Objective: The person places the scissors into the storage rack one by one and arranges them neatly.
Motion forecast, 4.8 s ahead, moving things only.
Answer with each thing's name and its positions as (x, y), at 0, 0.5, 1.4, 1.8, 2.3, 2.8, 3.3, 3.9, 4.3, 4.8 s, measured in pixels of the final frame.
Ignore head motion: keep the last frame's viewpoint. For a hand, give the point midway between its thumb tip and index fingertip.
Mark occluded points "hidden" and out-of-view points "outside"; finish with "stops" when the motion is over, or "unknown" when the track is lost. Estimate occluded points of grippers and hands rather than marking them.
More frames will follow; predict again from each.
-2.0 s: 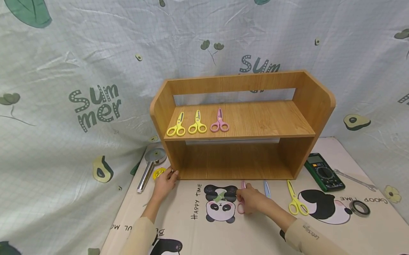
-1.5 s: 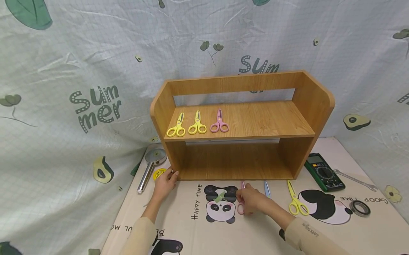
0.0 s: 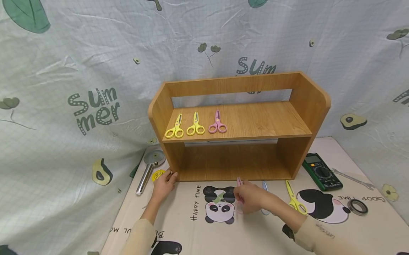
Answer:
pink scissors: (241, 196) (241, 185) (240, 138) (237, 128) (238, 122) stops
right hand: (239, 207) (240, 199) (237, 148) (233, 133) (237, 126) (234, 127) (237, 127) (236, 127) (236, 125) (239, 132)

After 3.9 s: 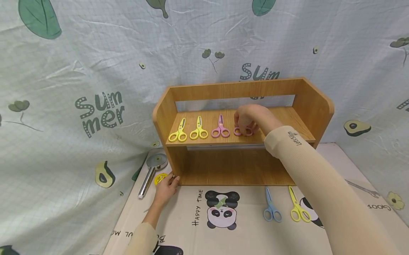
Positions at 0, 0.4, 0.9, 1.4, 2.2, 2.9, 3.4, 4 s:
right hand: (240, 132) (239, 129) (242, 136) (255, 188) (267, 217) (264, 214) stops

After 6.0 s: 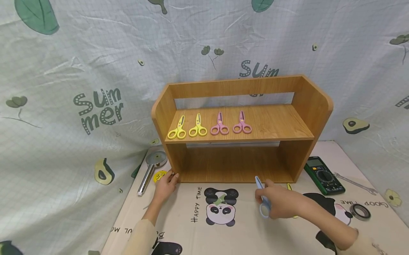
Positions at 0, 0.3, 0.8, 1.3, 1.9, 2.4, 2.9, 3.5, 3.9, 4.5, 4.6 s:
blue scissors: (263, 198) (266, 187) (272, 156) (265, 125) stops
right hand: (262, 212) (264, 202) (268, 170) (261, 134) (256, 127) (258, 128) (259, 128) (258, 128) (258, 127) (264, 148) (270, 164)

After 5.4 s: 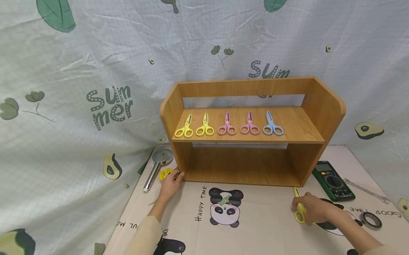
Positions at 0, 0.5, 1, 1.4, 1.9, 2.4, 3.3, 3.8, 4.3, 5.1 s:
yellow scissors: (300, 207) (301, 207) (300, 207) (301, 206) (300, 207) (300, 206) (299, 204) (306, 188) (306, 150) (293, 120)

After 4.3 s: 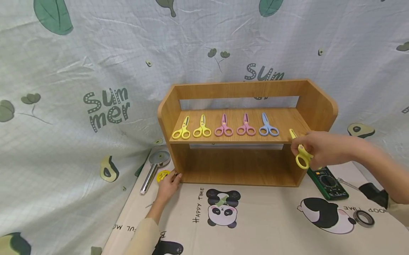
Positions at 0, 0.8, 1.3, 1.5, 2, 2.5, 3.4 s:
yellow scissors: (301, 150) (288, 121) (291, 123) (292, 125) stops
right hand: (300, 163) (285, 130) stops

